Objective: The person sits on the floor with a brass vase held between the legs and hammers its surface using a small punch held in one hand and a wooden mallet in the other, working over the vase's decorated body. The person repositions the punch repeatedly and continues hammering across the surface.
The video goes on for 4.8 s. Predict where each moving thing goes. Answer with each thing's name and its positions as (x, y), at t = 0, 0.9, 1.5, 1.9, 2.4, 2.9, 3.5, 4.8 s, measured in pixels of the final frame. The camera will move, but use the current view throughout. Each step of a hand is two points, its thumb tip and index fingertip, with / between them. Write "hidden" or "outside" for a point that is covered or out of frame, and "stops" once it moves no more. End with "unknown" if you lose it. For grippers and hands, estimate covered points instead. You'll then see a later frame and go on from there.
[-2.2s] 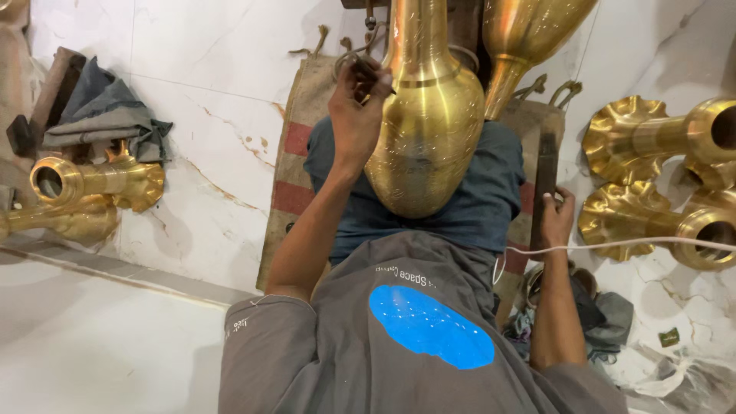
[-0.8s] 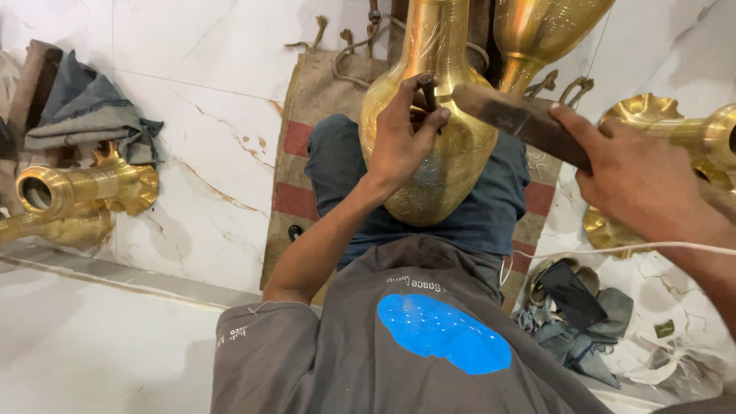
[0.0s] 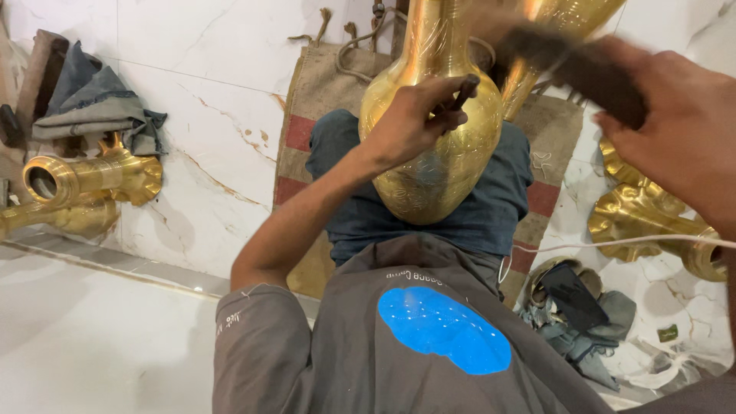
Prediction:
small metal punch: (462, 95) (458, 90) (456, 91) (426, 97) (412, 120) (451, 77) (465, 81) (435, 101)
flat wooden mallet stick: (604, 86) (592, 125) (601, 71) (543, 48) (519, 87) (581, 133) (601, 84) (550, 52)
left hand: (464, 114)/(472, 81) (463, 113)/(474, 83) (460, 107)/(470, 72) (441, 108)/(433, 93) (436, 116)/(423, 114) (455, 100)/(461, 58) (465, 100)/(476, 60) (445, 113)/(438, 89)
right hand: (595, 115)/(627, 34) (592, 169)/(612, 101) (597, 111)/(625, 34) (581, 91)/(530, 20) (534, 97)/(454, 51) (581, 165)/(587, 94) (597, 115)/(635, 36) (602, 92)/(539, 36)

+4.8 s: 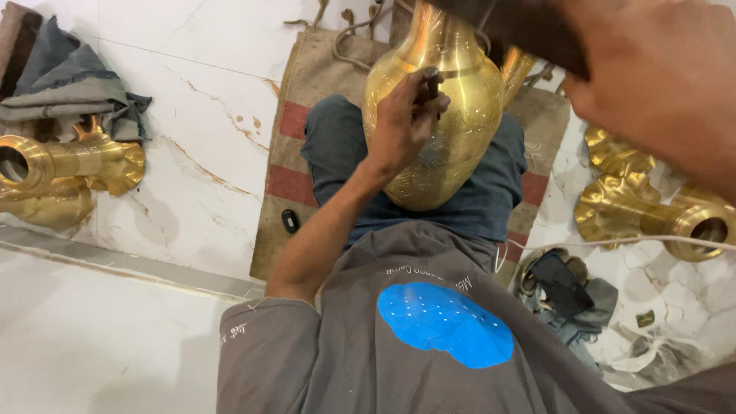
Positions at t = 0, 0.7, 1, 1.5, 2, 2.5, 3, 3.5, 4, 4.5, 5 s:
small metal punch: (432, 89) (410, 109) (415, 101) (475, 88) (435, 83) (441, 87) (485, 114) (478, 118) (485, 93) (460, 86) (426, 96)
flat wooden mallet stick: (552, 34) (469, 44) (542, 59) (590, 116) (547, 142) (568, 86) (599, 144) (617, 157) (605, 135) (590, 103) (534, 90)
left hand: (442, 101)/(436, 77) (429, 104)/(413, 98) (434, 96)/(426, 84) (467, 107)/(483, 80) (450, 96)/(445, 57) (449, 100)/(449, 67) (464, 129)/(502, 114) (464, 134)/(489, 117) (471, 112)/(500, 86) (461, 107)/(470, 81) (448, 110)/(440, 95)
right hand: (600, 74)/(542, 18) (499, 88)/outside (546, 58)/(472, 6) (582, 144)/(608, 83) (544, 175)/(568, 114) (580, 108)/(591, 32) (551, 178)/(591, 147) (561, 185)/(616, 158) (568, 171)/(626, 131) (590, 142)/(599, 68) (570, 132)/(525, 46)

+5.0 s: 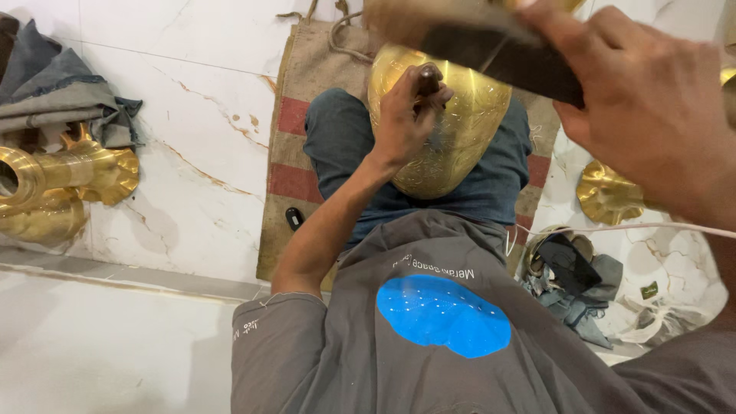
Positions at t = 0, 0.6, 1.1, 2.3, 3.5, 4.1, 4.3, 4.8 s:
small metal punch: (427, 83) (489, 81) (487, 82) (413, 91) outside (394, 58) (449, 66) (453, 58)
flat wooden mallet stick: (546, 67) (619, 112) (638, 103) (492, 17) (555, 118) (570, 89) (525, 113) (573, 65)
left hand: (449, 96)/(441, 81) (472, 98)/(509, 72) (472, 99)/(504, 74) (437, 88)/(422, 80) (349, 4)/outside (402, 59)/(387, 31) (459, 84)/(458, 43) (458, 77)/(463, 41)
right hand: (582, 107)/(537, 21) (573, 143)/(640, 93) (579, 140)/(637, 98) (535, 44)/(481, 1) (536, 158)/(566, 116) (521, 119)/(568, 78) (526, 150)/(550, 93) (579, 88)/(613, 24)

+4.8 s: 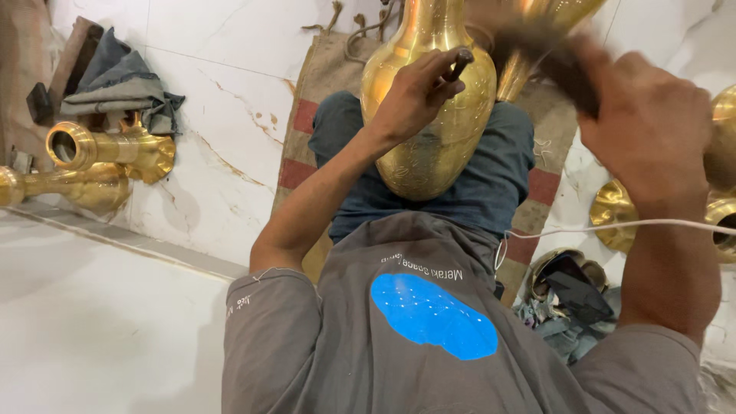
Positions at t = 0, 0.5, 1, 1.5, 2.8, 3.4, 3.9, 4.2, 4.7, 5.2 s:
small metal punch: (457, 68) (490, 95) (478, 82) (485, 86) (480, 83) (477, 88) (459, 79) (423, 92) (413, 98) (470, 85)
flat wooden mallet stick: (569, 75) (574, 140) (571, 130) (561, 124) (621, 128) (553, 123) (597, 76) (527, 79) (528, 84) (619, 91)
left hand: (462, 86)/(465, 52) (474, 108)/(506, 90) (467, 101)/(494, 74) (468, 100)/(499, 79) (468, 102)/(493, 74) (466, 103)/(491, 80) (457, 97)/(468, 69) (436, 97)/(431, 83) (432, 98)/(421, 86) (468, 103)/(485, 77)
right hand: (577, 98)/(607, 33) (557, 161)/(606, 120) (547, 165)/(581, 123) (559, 148)/(608, 110) (567, 140)/(638, 103) (560, 146)/(618, 101) (570, 119)/(575, 52) (523, 86)/(491, 23) (509, 89)/(473, 34) (570, 138)/(584, 76)

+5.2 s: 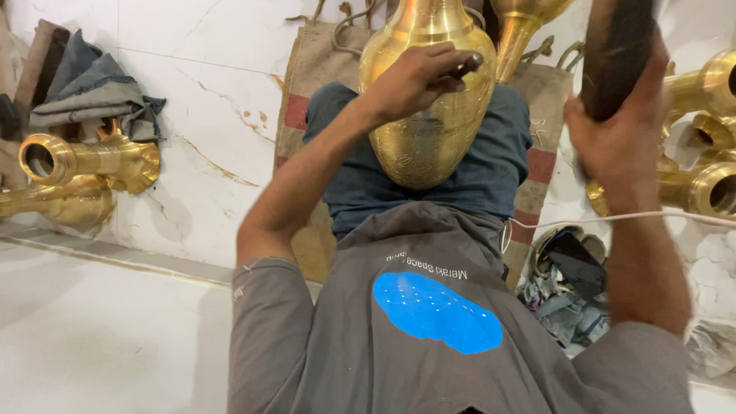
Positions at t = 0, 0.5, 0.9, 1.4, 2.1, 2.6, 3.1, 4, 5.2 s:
small metal punch: (465, 68) (435, 57) (441, 65) (477, 96) (467, 74) (457, 73) (427, 72) (472, 79) (417, 94)
flat wooden mallet stick: (615, 63) (521, 120) (567, 51) (587, 129) (527, 120) (592, 73) (544, 82) (629, 89) (538, 53)
left hand: (463, 86)/(479, 59) (446, 72)/(444, 35) (450, 82)/(446, 59) (463, 111)/(492, 92) (459, 93)/(481, 66) (455, 90)/(471, 65) (442, 80)/(440, 59) (461, 97)/(483, 73) (435, 85)/(425, 78)
right hand: (567, 115)/(580, 50) (530, 142)/(558, 86) (563, 87)/(592, 43) (535, 144)/(585, 113) (535, 152)/(557, 100) (559, 110)/(596, 55) (547, 93)/(536, 27) (567, 128)/(606, 79) (491, 61)/(440, 14)

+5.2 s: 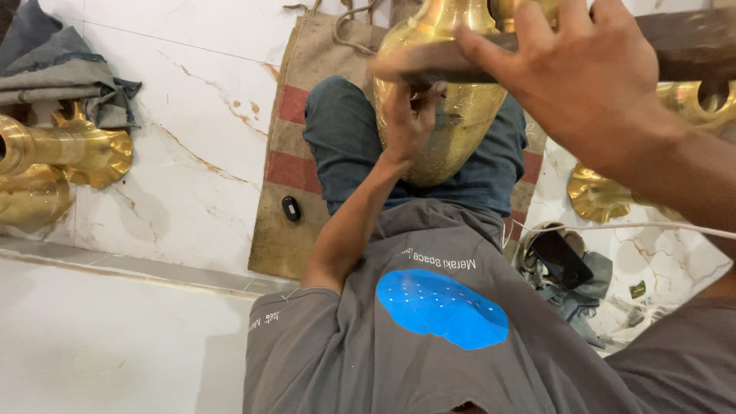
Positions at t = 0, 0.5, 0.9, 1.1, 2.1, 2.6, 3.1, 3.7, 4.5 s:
engraved brass vase: (442, 98) (442, 98) (442, 98) (435, 83) (445, 88) stops
small metal punch: (419, 92) (476, 88) (328, 25) (348, 35) (435, 46) (439, 54) (469, 59) (489, 108) (475, 68)
flat wooden mallet stick: (563, 55) (579, 115) (534, 104) (511, 131) outside outside (593, 34) (621, 164) (584, 82)
left hand: (436, 84)/(427, 77) (463, 100)/(479, 85) (340, 6)/outside (350, 21)/(346, 13) (444, 57)/(441, 21) (450, 63)/(443, 28) (470, 77)/(482, 42) (469, 119)/(505, 106) (472, 86)/(492, 56)
right hand: (513, 61)/(474, 11) (571, 140)/(585, 89) (501, 141)/(536, 101) (482, 146)/(512, 112) (578, 50)/outside (565, 16)/outside (582, 72)/outside (559, 167)/(597, 142) (592, 115)/(630, 47)

